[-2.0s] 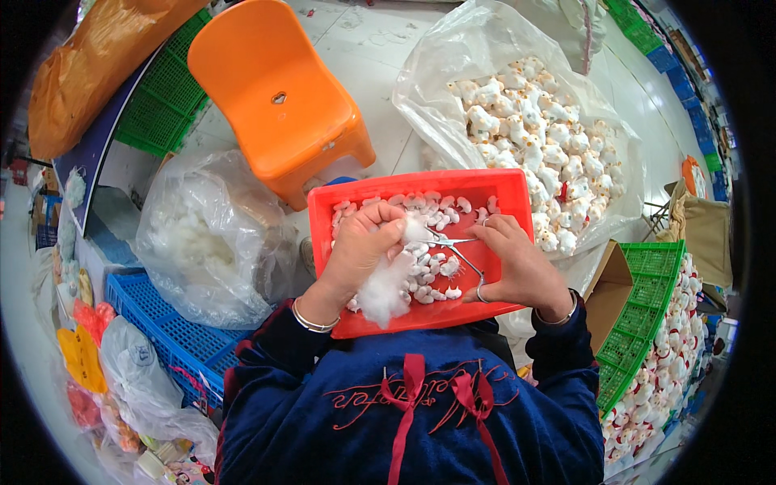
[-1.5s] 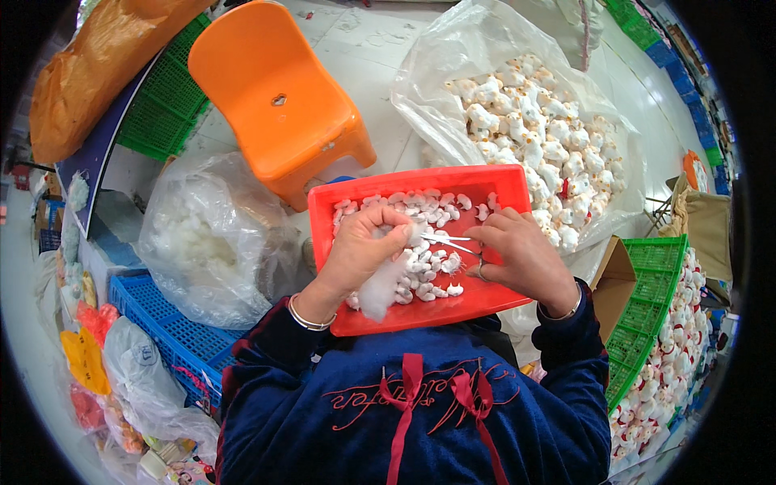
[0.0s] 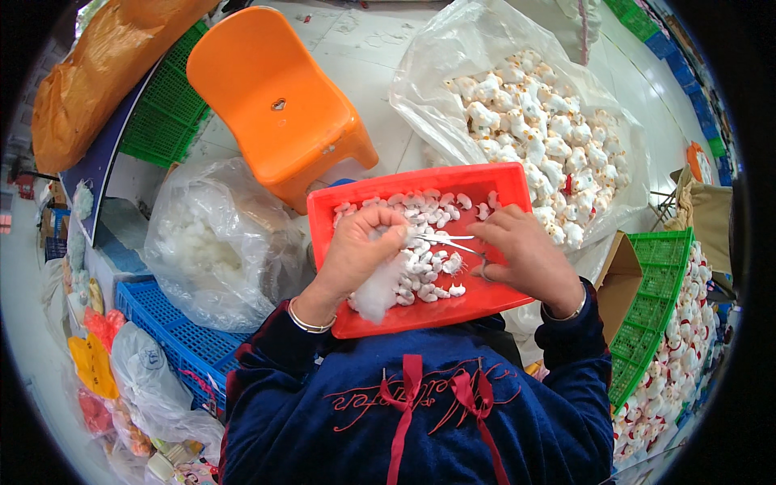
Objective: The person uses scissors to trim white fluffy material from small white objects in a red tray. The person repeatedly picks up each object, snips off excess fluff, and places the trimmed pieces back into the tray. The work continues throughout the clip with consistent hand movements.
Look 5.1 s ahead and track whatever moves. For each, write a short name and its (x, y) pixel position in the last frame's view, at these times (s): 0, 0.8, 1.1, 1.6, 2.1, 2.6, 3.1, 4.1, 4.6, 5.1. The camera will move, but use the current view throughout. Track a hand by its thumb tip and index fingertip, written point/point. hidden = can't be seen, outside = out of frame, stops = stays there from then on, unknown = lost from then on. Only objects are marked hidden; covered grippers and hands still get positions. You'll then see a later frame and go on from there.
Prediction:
metal scissor-like forceps: (452, 242) (439, 256) (419, 256) (441, 230) (423, 241) (445, 229) (438, 236) (413, 270) (412, 260) (458, 231)
wad of white fluffy stuffing: (378, 290) (382, 280) (390, 273) (381, 272) (393, 276) (366, 280) (373, 280) (375, 249) (366, 245) (365, 260)
small white plush piece: (409, 232) (406, 217) (399, 201) (391, 202) (389, 204) (391, 217) (396, 219) (375, 199) (362, 187) (388, 212)
left hand: (404, 228)/(407, 229) (403, 222)/(407, 214) (399, 217)/(400, 203) (390, 211)/(392, 201) (395, 218)/(394, 212) (386, 218)/(391, 213) (388, 216)/(395, 211) (357, 198)/(369, 191) (349, 188)/(356, 188) (379, 213)/(384, 205)
right hand: (480, 271)/(471, 232) (449, 296)/(450, 281) (409, 289)/(413, 284) (446, 271)/(461, 235) (432, 284)/(435, 264) (469, 263)/(469, 227) (467, 266)/(462, 238) (423, 299)/(422, 275) (436, 288)/(428, 246) (481, 267)/(477, 235)

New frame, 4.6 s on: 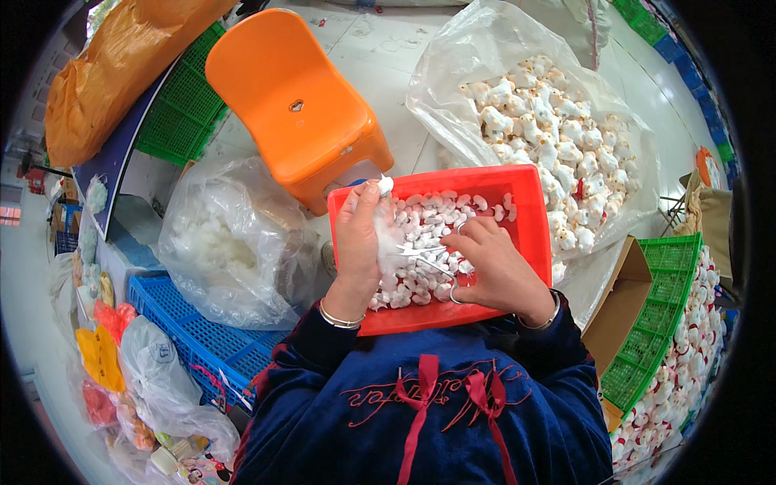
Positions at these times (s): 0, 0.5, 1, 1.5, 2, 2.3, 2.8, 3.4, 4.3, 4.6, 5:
metal scissor-like forceps: (430, 258) (475, 231) (469, 241) (477, 242) (471, 238) (474, 232) (470, 242) (473, 236) (474, 236) (476, 236) (474, 247)
wad of white fluffy stuffing: (387, 242) (385, 256) (398, 262) (393, 267) (395, 265) (397, 261) (389, 265) (395, 266) (395, 266) (396, 267) (404, 269)
small white plush piece: (384, 186) (409, 211) (428, 227) (427, 219) (421, 217) (425, 214) (415, 211) (419, 216) (421, 217) (423, 219) (437, 230)
left hand: (371, 186)/(378, 186) (400, 211)/(404, 204) (423, 231)/(429, 224) (421, 229)/(427, 218) (421, 222)/(421, 211) (419, 222)/(422, 210) (410, 212)/(412, 210) (415, 220)/(418, 208) (416, 225)/(421, 210) (421, 228)/(425, 213) (424, 234)/(420, 228)
right hand: (453, 286)/(446, 245) (498, 267)/(494, 235) (499, 271)/(490, 242) (504, 272)/(494, 243) (495, 275)/(491, 231) (503, 268)/(497, 240) (495, 273)/(491, 234) (500, 266)/(497, 238) (501, 268)/(499, 241) (503, 267)/(500, 241) (497, 270)/(494, 245)

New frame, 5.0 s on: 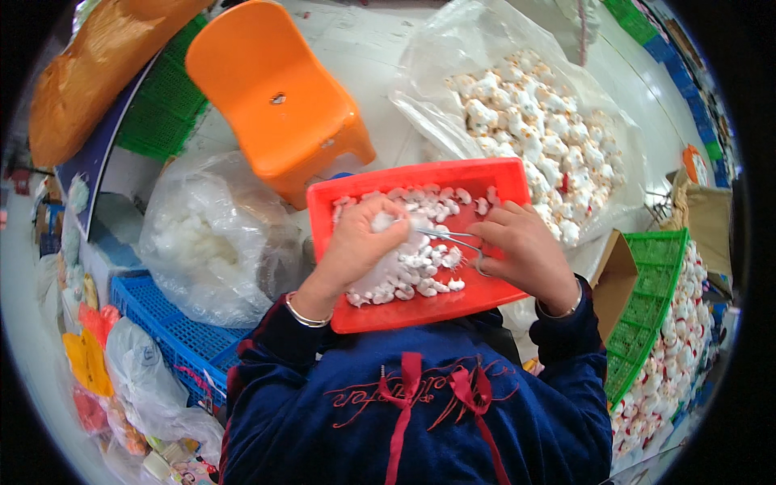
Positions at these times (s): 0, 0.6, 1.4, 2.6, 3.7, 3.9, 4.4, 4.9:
metal scissor-like forceps: (453, 239) (540, 435) (490, 435) (463, 239) (457, 224) (442, 230) stops
wad of white fluffy stuffing: (382, 264) (364, 248) (358, 248) (382, 260) (365, 260) (367, 268) (374, 272) (376, 272)
small white plush piece: (415, 223) (380, 210) (373, 210) (400, 221) (385, 211) (390, 215) (404, 232) (400, 227)
left hand: (402, 228)/(397, 222) (376, 213)/(375, 207) (367, 210)/(366, 206) (393, 222)/(394, 218) (380, 212)/(383, 209) (385, 211)/(387, 212) (396, 226)/(398, 223) (395, 223)/(397, 221)
right hand: (478, 262)/(474, 237) (578, 430)/(536, 415) (546, 480)/(496, 473) (459, 282)/(461, 251) (485, 253)/(479, 210) (468, 261)/(463, 212) (474, 262)/(464, 229) (473, 263)/(465, 236)

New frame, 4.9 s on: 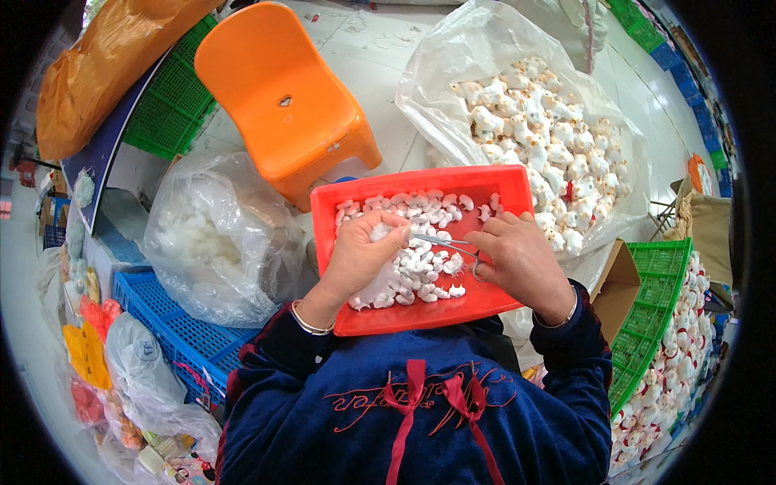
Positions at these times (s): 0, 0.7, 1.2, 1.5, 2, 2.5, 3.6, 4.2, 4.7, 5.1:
metal scissor-like forceps: (446, 244) (452, 239) (418, 255) (448, 232) (449, 245) (444, 240) (444, 240) (472, 219) (442, 201) (444, 205)
wad of white fluffy stuffing: (381, 276) (380, 270) (384, 235) (347, 282) (370, 276) (370, 274) (378, 279) (384, 281) (406, 281) (390, 284)
small white plush piece: (407, 233) (411, 218) (404, 198) (413, 208) (407, 232) (404, 227) (404, 227) (409, 234) stops
left hand: (403, 229)/(404, 226) (404, 223)/(403, 220) (402, 215)/(397, 204) (384, 250)/(387, 236) (403, 232)/(407, 229) (397, 223)/(403, 218) (398, 223)/(398, 223) (402, 231)/(403, 229) (413, 253)/(416, 219) (412, 239)/(414, 233)
right hand: (478, 272)/(471, 245) (478, 270)/(475, 247) (401, 290)/(408, 287) (462, 267)/(466, 244) (483, 271)/(479, 243) (472, 269)/(470, 223) (477, 267)/(472, 236) (462, 259)/(468, 242) (421, 232)/(423, 225) (422, 242)/(426, 232)

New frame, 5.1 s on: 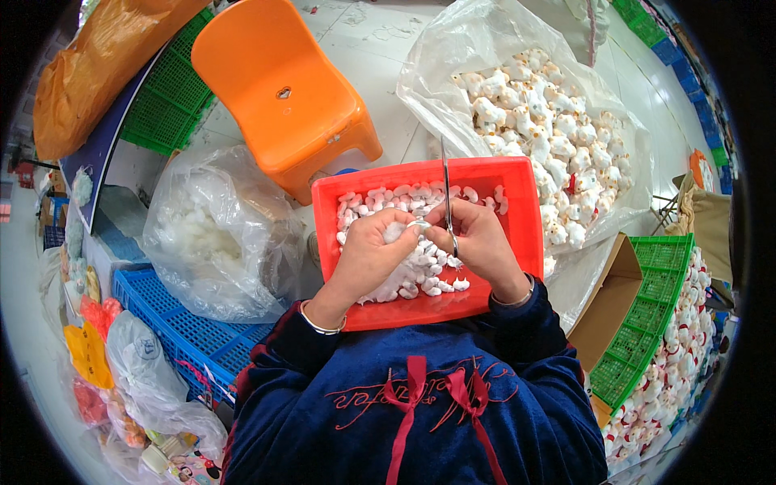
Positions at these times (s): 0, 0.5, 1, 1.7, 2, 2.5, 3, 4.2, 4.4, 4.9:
metal scissor-like forceps: (447, 196) (553, 185) (548, 195) (495, 203) (476, 214) (458, 257) (465, 269) (468, 285) stops
wad of white fluffy stuffing: (393, 278) (409, 273) (423, 268) (403, 277) (403, 284) (390, 285) (397, 294) (383, 307) (382, 299) (387, 298)
small white fabric piece with loose threads: hidden hidden (472, 232) (459, 233) (440, 241) (416, 250) (437, 264) (449, 294) (445, 284) (444, 282)
left hand: (416, 232)/(417, 226) (451, 274)/(446, 266) (469, 241)/(468, 237) (445, 233)/(448, 235) (431, 241)/(436, 239) (413, 234)/(423, 240) (430, 246)/(434, 246) (434, 277)/(440, 267) (429, 272)/(437, 260) (436, 273)/(441, 267)
right hand: (425, 235)/(429, 224) (535, 233)/(534, 216) (526, 227)/(529, 214) (462, 235)/(465, 226) (445, 249)/(450, 238) (478, 297)/(482, 266) (480, 304)/(484, 278) (475, 327)/(475, 285) (476, 325)/(480, 289) (490, 310)/(492, 287)

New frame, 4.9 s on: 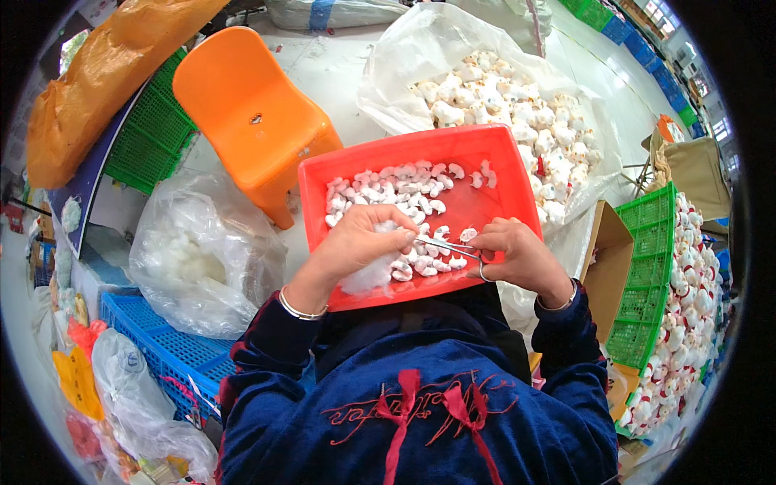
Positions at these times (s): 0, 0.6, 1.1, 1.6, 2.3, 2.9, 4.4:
metal scissor-like forceps: (451, 247) (461, 242) (458, 247) (471, 241) (462, 247) (455, 243) (436, 238)
small white fabric piece with loose threads: (418, 235) (417, 229) (419, 236) (409, 219) (414, 237) (399, 218) (390, 216)
left hand: (411, 238)/(416, 234) (408, 236)/(416, 227) (413, 240)/(415, 237) (402, 213)/(395, 239) (415, 232)/(411, 241) (395, 214)/(395, 224) (388, 209)/(390, 212)
right hand: (477, 275)/(474, 250) (487, 270)/(486, 246) (485, 272)/(484, 251) (501, 265)/(499, 242) (498, 260)/(490, 240) (490, 258)/(488, 240) (459, 269)/(461, 251)

